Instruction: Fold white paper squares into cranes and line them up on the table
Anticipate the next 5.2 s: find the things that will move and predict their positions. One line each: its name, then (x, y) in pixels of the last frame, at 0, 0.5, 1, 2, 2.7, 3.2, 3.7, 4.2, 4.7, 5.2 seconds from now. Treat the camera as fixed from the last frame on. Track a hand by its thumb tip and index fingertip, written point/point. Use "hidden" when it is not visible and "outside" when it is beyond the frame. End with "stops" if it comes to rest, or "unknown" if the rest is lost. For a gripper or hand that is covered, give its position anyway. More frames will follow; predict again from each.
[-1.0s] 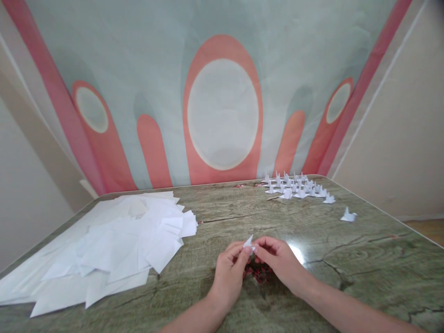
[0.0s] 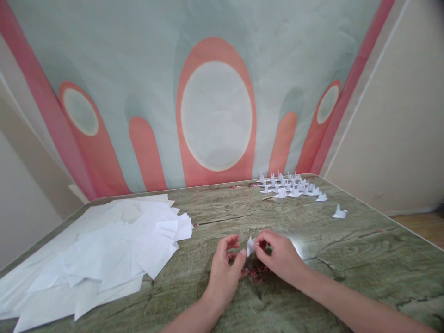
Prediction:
white paper crane: (250, 246) (255, 243) (256, 241) (282, 205) (329, 198) (329, 203) stops
left hand: (245, 252)/(238, 240) (241, 254)/(241, 242) (241, 254)/(242, 243) (245, 253)/(245, 245) (245, 253)/(248, 248) (246, 254)/(249, 249) (247, 254)/(249, 250) (247, 255)/(249, 250) (246, 261)/(247, 247) (174, 260)/(163, 247)
right hand: (258, 246)/(258, 250) (261, 243)/(262, 246) (261, 240)/(261, 238) (285, 207)/(287, 211) (334, 198)/(338, 196) unknown

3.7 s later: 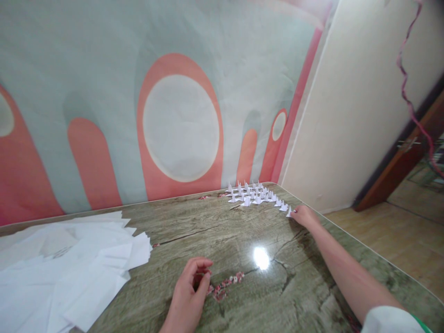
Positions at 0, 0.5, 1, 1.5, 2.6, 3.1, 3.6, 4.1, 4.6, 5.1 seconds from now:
white paper square: hidden hidden hidden (108, 288) (108, 291) (202, 265) (196, 260) stops
left hand: (210, 274)/(213, 268) (210, 274)/(213, 269) (209, 281)/(211, 265) (120, 300)/(106, 285) (101, 293)/(108, 288) (197, 270)/(204, 267) unknown
right hand: (292, 212)/(295, 210) (299, 191)/(300, 198) (217, 266)/(220, 271) (213, 281)/(214, 287) (215, 280)/(214, 285) (210, 265)/(206, 268) (203, 259)/(206, 265) (201, 255)/(203, 257) (200, 255)/(201, 257) (201, 258)/(199, 258)

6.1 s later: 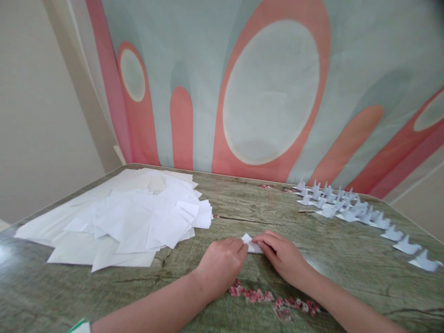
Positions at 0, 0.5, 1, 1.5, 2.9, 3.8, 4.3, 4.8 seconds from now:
right hand: (260, 244)/(253, 246) (258, 250)/(254, 248) (261, 249)/(254, 250) (260, 246)/(252, 246) (257, 257)/(246, 248) (259, 260)/(247, 252) (272, 263)/(264, 260) (262, 258)/(252, 249)

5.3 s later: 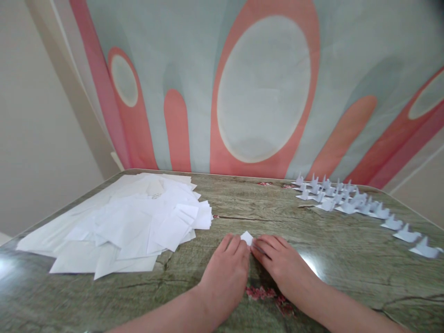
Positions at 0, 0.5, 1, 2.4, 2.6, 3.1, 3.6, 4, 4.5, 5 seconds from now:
left hand: (247, 267)/(250, 248) (231, 264)/(231, 249) (236, 250)/(235, 246) (241, 243)/(253, 237) (239, 240)/(253, 234) (237, 245)/(247, 239) (241, 247)/(247, 247) (244, 244)/(248, 247) (242, 241)/(249, 232) (247, 256)/(257, 243)
right hand: (259, 261)/(251, 251) (259, 261)/(251, 250) (263, 258)/(252, 251) (269, 247)/(260, 251) (270, 245)/(260, 246) (266, 246)/(259, 247) (264, 252)/(257, 248) (264, 246)/(259, 251) (263, 239)/(263, 248) (264, 238)/(264, 247)

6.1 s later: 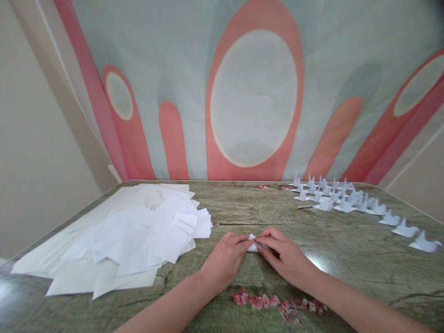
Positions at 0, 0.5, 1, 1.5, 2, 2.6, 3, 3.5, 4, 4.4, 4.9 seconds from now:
left hand: (246, 251)/(258, 243) (247, 251)/(257, 245) (246, 252)/(255, 244) (244, 251)/(252, 246) (246, 252)/(253, 247) (244, 251)/(253, 247) (243, 252)/(252, 246) (249, 256)/(255, 248) (252, 258)/(259, 245) (252, 258)/(259, 244) (256, 264)/(259, 244)
right hand: (261, 247)/(254, 249) (262, 250)/(253, 249) (263, 251)/(253, 248) (263, 247)/(253, 243) (264, 250)/(254, 246) (263, 250)/(254, 246) (263, 250)/(254, 246) (263, 250)/(254, 248) (263, 250)/(255, 250) (264, 251)/(255, 247) (268, 254)/(254, 249)

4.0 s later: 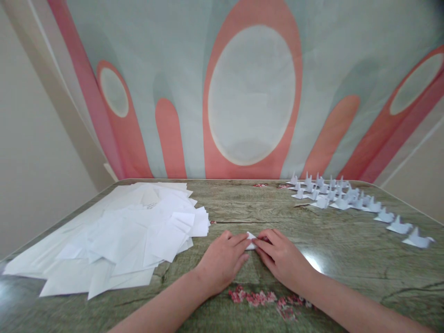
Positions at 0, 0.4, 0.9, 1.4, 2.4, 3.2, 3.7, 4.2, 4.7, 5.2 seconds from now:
left hand: (249, 256)/(256, 243) (249, 256)/(256, 242) (253, 261)/(256, 242) (255, 262)/(256, 242) (254, 263)/(255, 241) (254, 274)/(257, 251) (248, 278)/(239, 256) (251, 278)/(240, 253) (247, 269)/(242, 257) (245, 259)/(243, 246)
right hand: (260, 248)/(252, 247) (262, 249)/(253, 245) (265, 252)/(251, 246) (262, 256)/(251, 246) (271, 250)/(261, 246) (265, 256)/(256, 246) (264, 255)/(256, 248) (279, 256)/(269, 250) (276, 253)/(271, 256) (266, 248)/(262, 244)

